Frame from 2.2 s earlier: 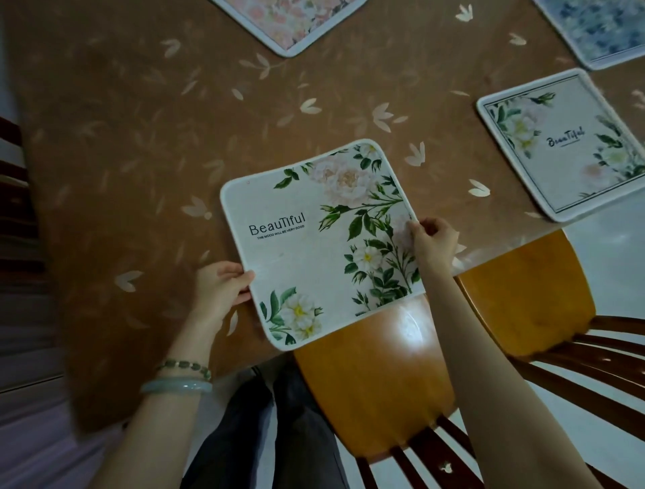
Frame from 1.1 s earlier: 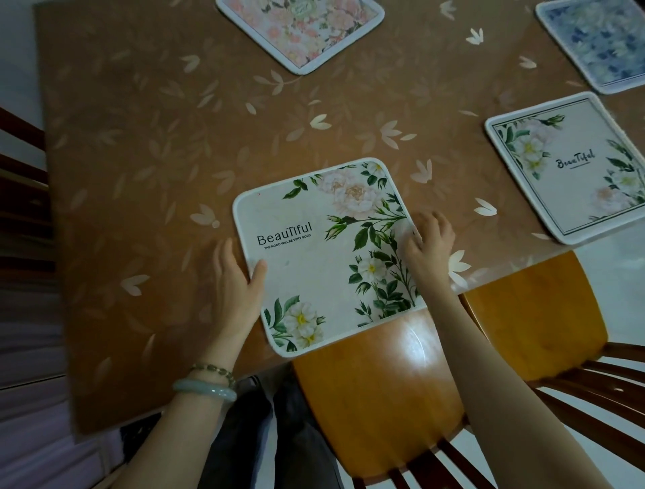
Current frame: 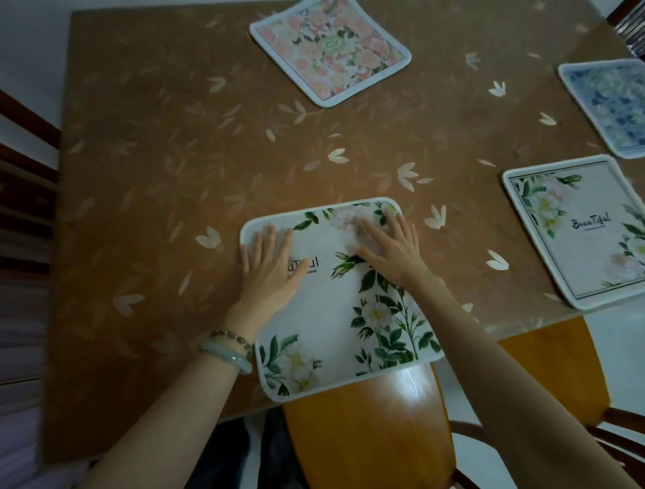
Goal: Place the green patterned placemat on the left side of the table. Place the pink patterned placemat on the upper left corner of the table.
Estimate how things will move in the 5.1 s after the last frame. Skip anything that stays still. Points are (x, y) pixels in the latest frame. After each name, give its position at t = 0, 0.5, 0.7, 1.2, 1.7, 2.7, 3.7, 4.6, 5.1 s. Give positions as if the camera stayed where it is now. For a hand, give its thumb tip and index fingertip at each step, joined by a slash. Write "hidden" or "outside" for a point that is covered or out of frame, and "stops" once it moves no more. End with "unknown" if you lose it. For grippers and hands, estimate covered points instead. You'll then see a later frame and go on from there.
pink floral placemat: (331, 46) (331, 46) (331, 46) (331, 46) (331, 46) (331, 46) (331, 46) (333, 50) (317, 23)
left hand: (306, 257)/(289, 227) (306, 311)/(285, 270) (328, 356)/(307, 308) (298, 309)/(284, 270) (13, 100)/outside outside outside (281, 22)/(278, 28) outside/(245, 3)
right hand: (356, 245)/(360, 218) (374, 299)/(384, 264) (357, 343)/(370, 299) (373, 298)/(378, 285) (252, 125)/(280, 92) (201, 78)/(247, 31) (336, 56)/(355, 55) (353, 88)/(356, 89) (344, 74)/(347, 66)

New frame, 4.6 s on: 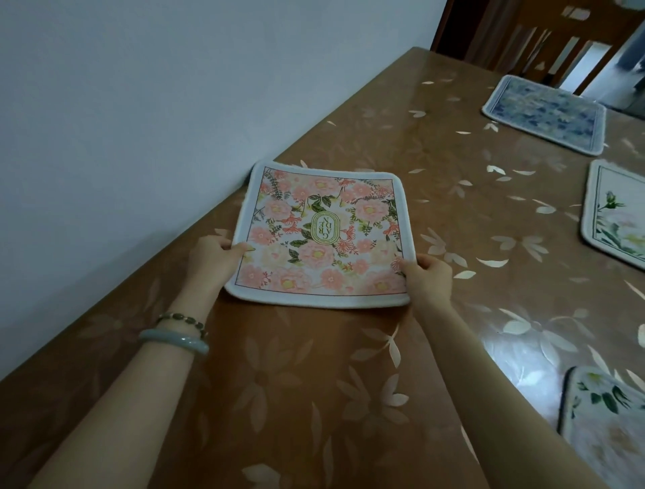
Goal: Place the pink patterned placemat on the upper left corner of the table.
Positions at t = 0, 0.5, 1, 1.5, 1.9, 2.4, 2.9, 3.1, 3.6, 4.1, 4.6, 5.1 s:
pink floral placemat: (324, 228) (328, 231) (377, 358) outside outside outside outside outside outside outside outside outside
left hand: (247, 241)/(240, 247) (214, 269)/(213, 268) outside unknown
right hand: (401, 262)/(398, 257) (435, 277)/(432, 266) (583, 403)/(574, 381) outside outside outside outside/(397, 479) outside (394, 476)/(373, 435) outside outside outside/(338, 467)

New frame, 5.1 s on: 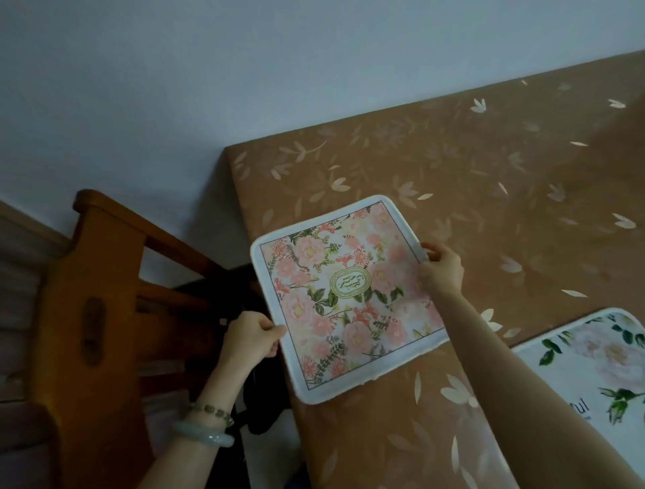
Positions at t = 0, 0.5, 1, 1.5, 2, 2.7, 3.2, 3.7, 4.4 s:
pink floral placemat: (350, 283) (356, 296) (355, 296) (355, 295) (355, 295) (355, 295) (353, 291) stops
left hand: (281, 327)/(278, 340) (277, 329)/(274, 343) (280, 328)/(263, 312) (326, 260)/(310, 232) (321, 298)/(291, 270) (381, 398)/(335, 328) (382, 386)/(334, 325) (381, 378)/(334, 316) (363, 365)/(299, 323)
right hand: (421, 258)/(420, 243) (424, 273)/(428, 266) (430, 292)/(431, 264) (356, 254)/(355, 229) (400, 289)/(406, 256) (380, 373)/(394, 316) (393, 376)/(391, 315) (391, 365)/(389, 306) (392, 348)/(409, 300)

